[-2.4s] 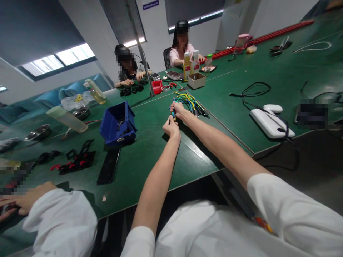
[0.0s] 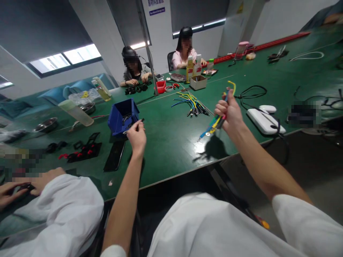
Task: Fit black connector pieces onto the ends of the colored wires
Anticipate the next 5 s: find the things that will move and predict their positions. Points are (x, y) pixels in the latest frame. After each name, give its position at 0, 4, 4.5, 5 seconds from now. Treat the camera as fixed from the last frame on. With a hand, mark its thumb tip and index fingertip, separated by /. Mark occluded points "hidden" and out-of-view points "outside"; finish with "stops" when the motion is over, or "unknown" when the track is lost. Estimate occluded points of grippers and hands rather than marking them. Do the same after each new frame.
small bundle of colored wires: (220, 118) (260, 177) (259, 181) (267, 183)
left hand: (142, 122)/(143, 121) (249, 181)/(248, 180) (215, 173)/(222, 166) (137, 121)/(134, 113)
right hand: (229, 88)/(225, 99) (266, 168)/(264, 167) (269, 171)/(273, 176) (278, 170)/(283, 178)

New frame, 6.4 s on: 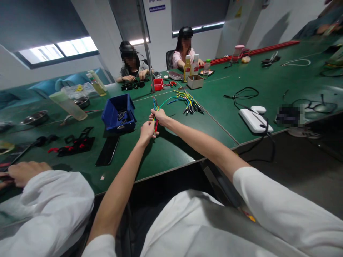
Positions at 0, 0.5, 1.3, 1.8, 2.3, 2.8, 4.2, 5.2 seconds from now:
small bundle of colored wires: (155, 120) (154, 115) (151, 113) (151, 113) (151, 113) (150, 113) (151, 113) (147, 120)
large bundle of colored wires with black ends: (189, 102) (189, 102) (185, 97) (185, 95) (184, 97) (185, 100) (190, 103) (190, 103)
left hand: (156, 122)/(156, 123) (160, 124)/(156, 119) (156, 121)/(155, 117) (155, 120)/(154, 117) (154, 121)/(153, 118) (154, 121)/(153, 118) (154, 120)/(155, 119) (128, 118)/(128, 116)
right hand: (151, 110)/(153, 112) (153, 115)/(154, 109) (186, 107)/(189, 100) (194, 106)/(192, 97) (195, 105)/(192, 99) (191, 107)/(193, 102) (157, 112)/(160, 111) (150, 104)/(153, 110)

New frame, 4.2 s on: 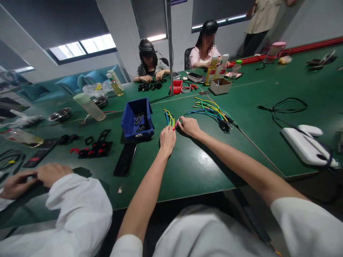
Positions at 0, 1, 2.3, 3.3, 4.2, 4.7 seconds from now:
small bundle of colored wires: (170, 121) (165, 128) (165, 122) (164, 123) (167, 123) (170, 122)
blue wire: hidden (161, 128) (159, 121) (160, 124) (162, 124) (164, 123)
left hand: (174, 131)/(175, 128) (145, 124)/(145, 122) (143, 123)/(142, 120) (144, 126)/(146, 125) (144, 120)/(145, 119) (144, 120)/(143, 120)
right hand: (178, 122)/(180, 120) (171, 112)/(172, 118) (163, 150)/(158, 133) (164, 141)/(164, 130) (169, 137)/(172, 134) (174, 134)/(172, 131)

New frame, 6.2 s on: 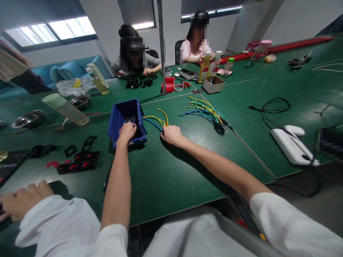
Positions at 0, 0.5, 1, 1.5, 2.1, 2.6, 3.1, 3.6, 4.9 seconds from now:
blue wire: (154, 126) (156, 125) (176, 121) (186, 117) (187, 116) (193, 117) (191, 117) (193, 125) (201, 126)
black connector piece: hidden hidden hidden hidden (132, 126) (136, 137) (154, 138) (153, 138) (160, 138)
left hand: (135, 128)/(137, 130) (136, 127)/(138, 129) (136, 127)/(138, 129) (136, 123)/(136, 123) (131, 124)/(131, 124) (137, 134)/(138, 133) (157, 138)/(157, 138) (154, 137)/(155, 138) (161, 140)/(160, 135)
right hand: (162, 133)/(165, 133) (164, 130)/(167, 131) (178, 129)/(180, 134) (180, 128)/(181, 130) (181, 130)/(179, 128) (185, 129)/(183, 129) (179, 132)/(183, 131) (180, 132)/(186, 131) (185, 130)/(188, 130)

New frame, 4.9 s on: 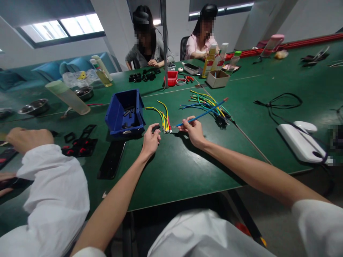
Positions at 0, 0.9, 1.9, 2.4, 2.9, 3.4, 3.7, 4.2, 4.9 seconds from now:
black connector piece: (157, 128) (161, 129) (162, 130) stops
left hand: (158, 130)/(158, 125) (163, 130)/(162, 129) (164, 129)/(164, 131) (164, 130)/(163, 129) (165, 130)/(164, 130) (165, 131)/(164, 130) stops

